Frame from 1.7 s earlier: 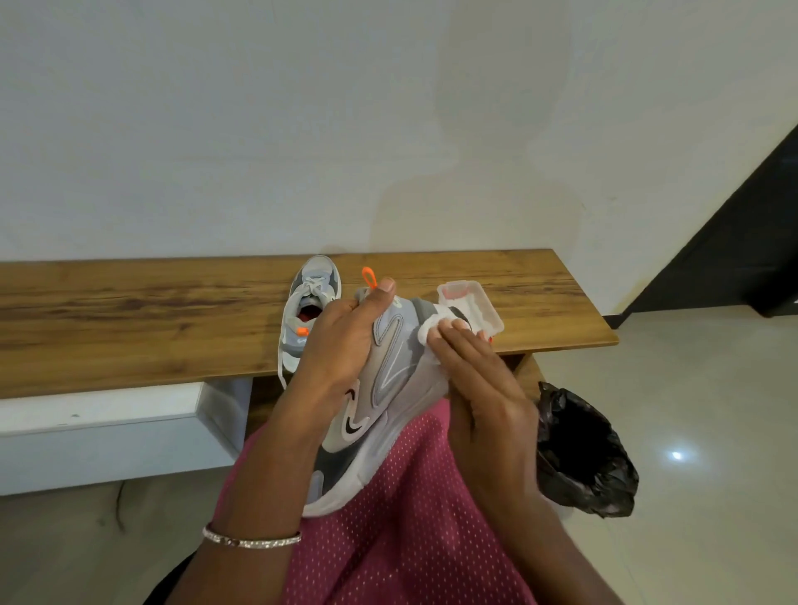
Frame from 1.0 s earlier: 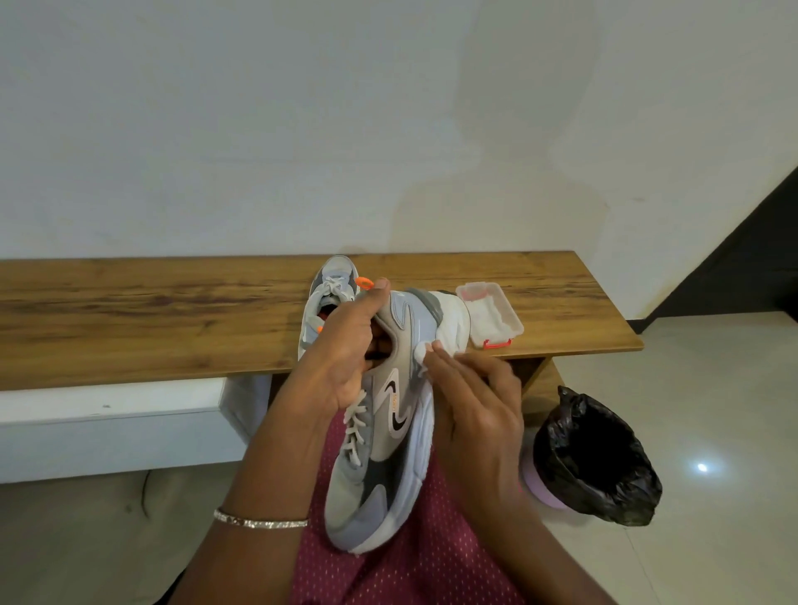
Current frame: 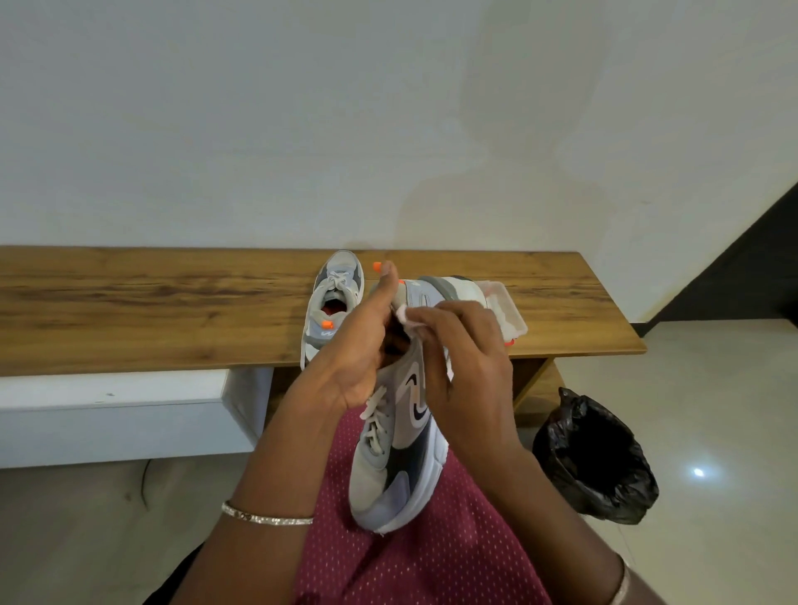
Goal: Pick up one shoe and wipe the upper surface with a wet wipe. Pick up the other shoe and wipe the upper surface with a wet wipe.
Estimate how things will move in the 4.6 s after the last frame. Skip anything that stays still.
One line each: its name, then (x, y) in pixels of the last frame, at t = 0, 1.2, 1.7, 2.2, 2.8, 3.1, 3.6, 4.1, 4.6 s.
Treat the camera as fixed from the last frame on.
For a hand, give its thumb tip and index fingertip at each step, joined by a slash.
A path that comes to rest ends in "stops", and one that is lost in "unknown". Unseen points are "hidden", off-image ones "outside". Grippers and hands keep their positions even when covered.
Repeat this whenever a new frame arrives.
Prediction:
grey and white sneaker with orange heel loop: (409, 397) (410, 390) (410, 365) (410, 353) (453, 282) (424, 291) (409, 295) stops
crumpled white wet wipe: (407, 317) (452, 291) (453, 333) (436, 366) (531, 372) (524, 361) (480, 339) (467, 344) (443, 354)
left hand: (390, 261)/(433, 302) (395, 262)/(431, 288) (403, 250)/(406, 270) (398, 253)/(412, 273) (467, 269)/(447, 277) (441, 309)/(424, 308) (415, 317)/(403, 319) (397, 297)/(395, 282) (356, 312)/(338, 319)
right hand: (432, 329)/(423, 312) (478, 305)/(472, 294) (479, 334)/(471, 321) (450, 374)/(444, 365) (541, 382)/(539, 363) (532, 364)/(530, 347) (487, 339)/(488, 327) (472, 344)/(473, 332) (446, 353)/(447, 339)

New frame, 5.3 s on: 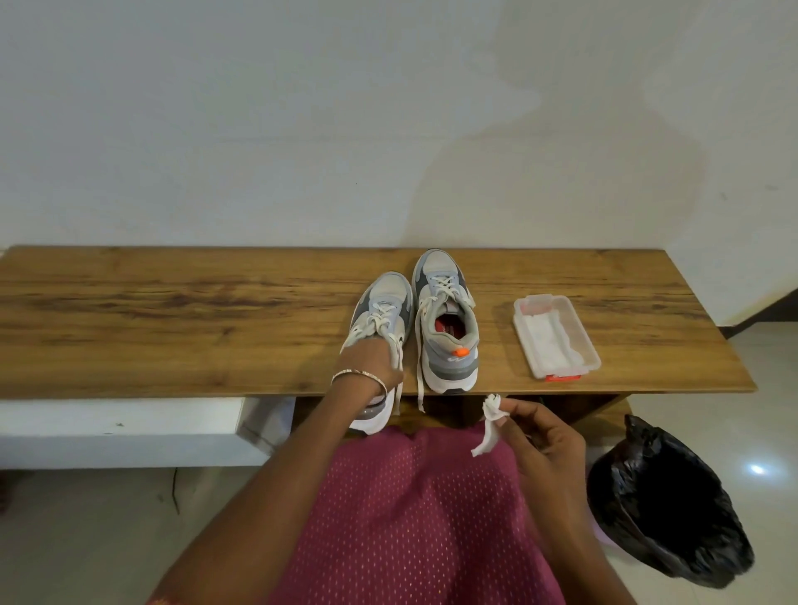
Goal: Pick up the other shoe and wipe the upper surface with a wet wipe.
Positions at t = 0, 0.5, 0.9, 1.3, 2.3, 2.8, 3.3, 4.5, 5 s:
grey and white sneaker with orange heel loop: (377, 346) (382, 346) (378, 344) (374, 333) (451, 416) (462, 424) (470, 421) (462, 386) (460, 388)
crumpled white wet wipe: (491, 422) (502, 431) (497, 422) (500, 425) (450, 527) (449, 501) (466, 505) (451, 533) (449, 517)
left hand: (396, 356)/(380, 362) (369, 317)/(385, 326) (369, 306)/(390, 310) (367, 311)/(383, 315) (410, 440)/(458, 417) (410, 455)/(484, 449) (420, 451)/(485, 445) (412, 402)/(466, 386) (411, 405)/(471, 404)
right hand: (494, 422)/(495, 402) (505, 432)/(506, 411) (501, 423)/(502, 402) (507, 424)/(507, 403) (467, 563)/(463, 522) (492, 538)/(479, 510) (505, 529)/(498, 497) (476, 547)/(468, 528) (494, 524)/(485, 501)

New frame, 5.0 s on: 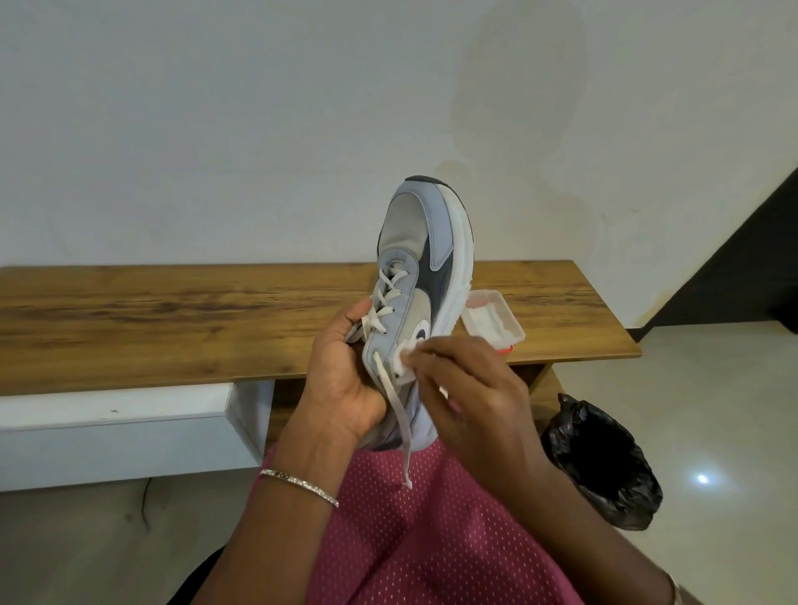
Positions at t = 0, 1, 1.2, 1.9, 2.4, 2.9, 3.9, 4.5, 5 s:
grey and white sneaker with orange heel loop: (410, 309) (418, 318) (427, 319) (413, 320) (418, 320) (422, 322) (419, 332) (413, 337) (424, 343)
crumpled white wet wipe: (404, 359) (428, 350) (464, 288) (421, 344) (435, 337) (435, 340) (444, 345) (426, 376) (455, 297)
left hand: (378, 301)/(415, 300) (394, 307)/(425, 309) (405, 309)/(430, 311) (409, 312)/(426, 314) (407, 313)/(424, 315) (402, 312)/(421, 317) (400, 315)/(423, 322) (394, 319)/(414, 325) (407, 328)/(430, 335)
right hand: (431, 361)/(424, 346) (450, 350)/(447, 335) (480, 296)/(480, 282) (440, 355)/(433, 337) (456, 348)/(452, 333) (453, 356)/(450, 340) (456, 353)/(456, 344) (438, 384)/(437, 371) (470, 320)/(468, 306)

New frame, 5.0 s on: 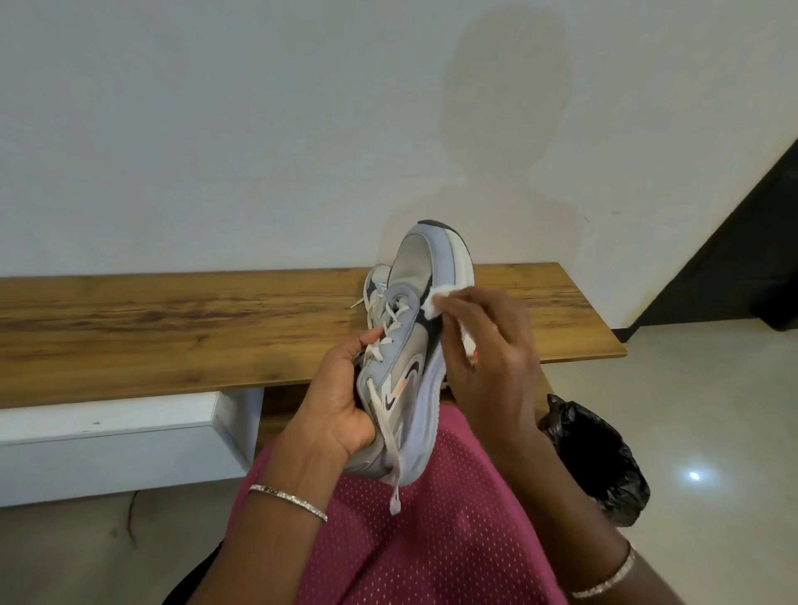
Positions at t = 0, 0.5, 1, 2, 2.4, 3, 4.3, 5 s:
grey and white sneaker with orange heel loop: (407, 347) (406, 330) (401, 330) (409, 339) (404, 344) (401, 340) (391, 345) (392, 346)
crumpled white wet wipe: (435, 301) (431, 299) (439, 309) (467, 312) (441, 348) (449, 332) (421, 340) (469, 301)
left hand: (389, 333)/(413, 339) (389, 325)/(406, 327) (391, 329)/(397, 323) (395, 337)/(406, 335) (390, 339)/(407, 338) (385, 335)/(404, 337) (387, 336)/(413, 342) (392, 340)/(412, 343)
right hand: (450, 324)/(448, 309) (448, 312)/(446, 297) (458, 319)/(456, 303) (485, 319)/(488, 305) (459, 352)/(458, 340) (468, 335)/(467, 324) (435, 350)/(436, 337) (488, 309)/(489, 296)

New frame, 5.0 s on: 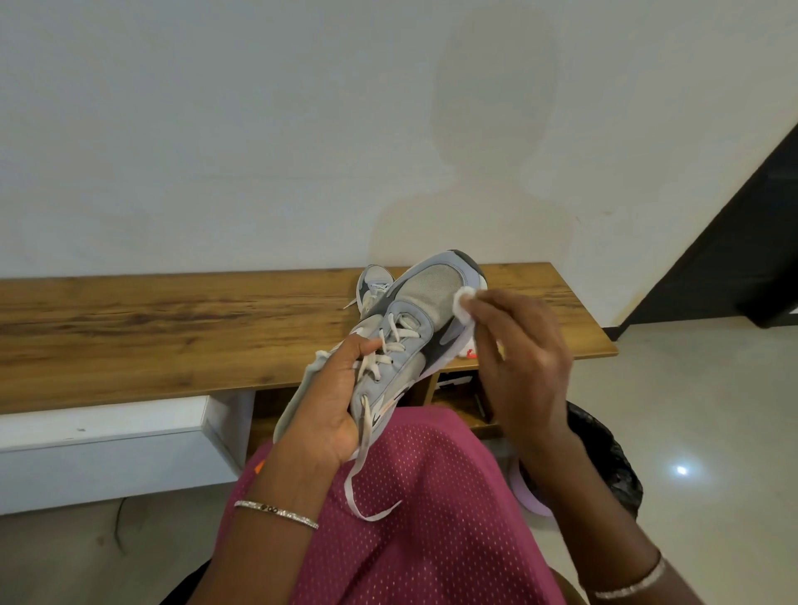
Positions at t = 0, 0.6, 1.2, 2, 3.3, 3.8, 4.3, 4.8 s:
crumpled white wet wipe: (464, 303) (474, 294) (485, 289) (429, 336) (448, 323) (444, 313) stops
left hand: (386, 343)/(406, 347) (385, 340)/(406, 344) (389, 345)/(402, 339) (383, 340)/(396, 337) (409, 346)/(409, 351) (376, 317)/(403, 314) (388, 323)/(407, 315) (388, 325)/(403, 318)
right hand: (483, 311)/(484, 298) (488, 305)/(488, 292) (494, 306)/(495, 292) (453, 342)/(451, 326) (461, 338)/(461, 321) (458, 324)/(456, 309) stops

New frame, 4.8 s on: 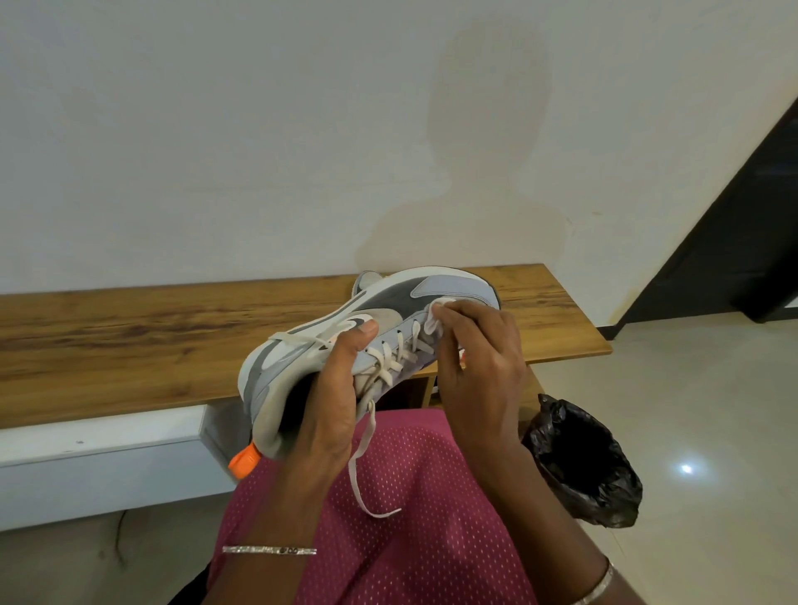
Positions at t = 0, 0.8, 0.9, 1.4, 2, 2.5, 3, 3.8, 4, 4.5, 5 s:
grey and white sneaker with orange heel loop: (367, 348) (368, 344) (364, 345) (364, 350) (358, 347) (359, 346) (360, 346) (373, 360) (372, 364) (380, 365) (371, 362)
crumpled white wet wipe: (435, 313) (483, 304) (475, 311) (488, 297) (491, 304) (475, 290) (497, 299) (457, 308) (440, 314) (427, 329) (462, 321)
left hand: (375, 327)/(391, 320) (335, 322)/(368, 320) (331, 321)/(365, 319) (337, 318)/(370, 321) (308, 314)/(365, 320) (342, 322)/(383, 324) (348, 323)/(387, 323) (374, 337)/(427, 336) (363, 345)/(433, 351) (379, 342)/(430, 340) (391, 349)/(437, 351)
right hand: (449, 323)/(447, 307) (482, 317)/(485, 298) (474, 325)/(476, 305) (484, 318)/(487, 299) (486, 315)/(484, 299) (485, 293)/(475, 278) (503, 300)/(494, 290) (471, 316)/(457, 297) (463, 324)/(451, 303) (439, 340)/(428, 317) (469, 331)/(458, 313)

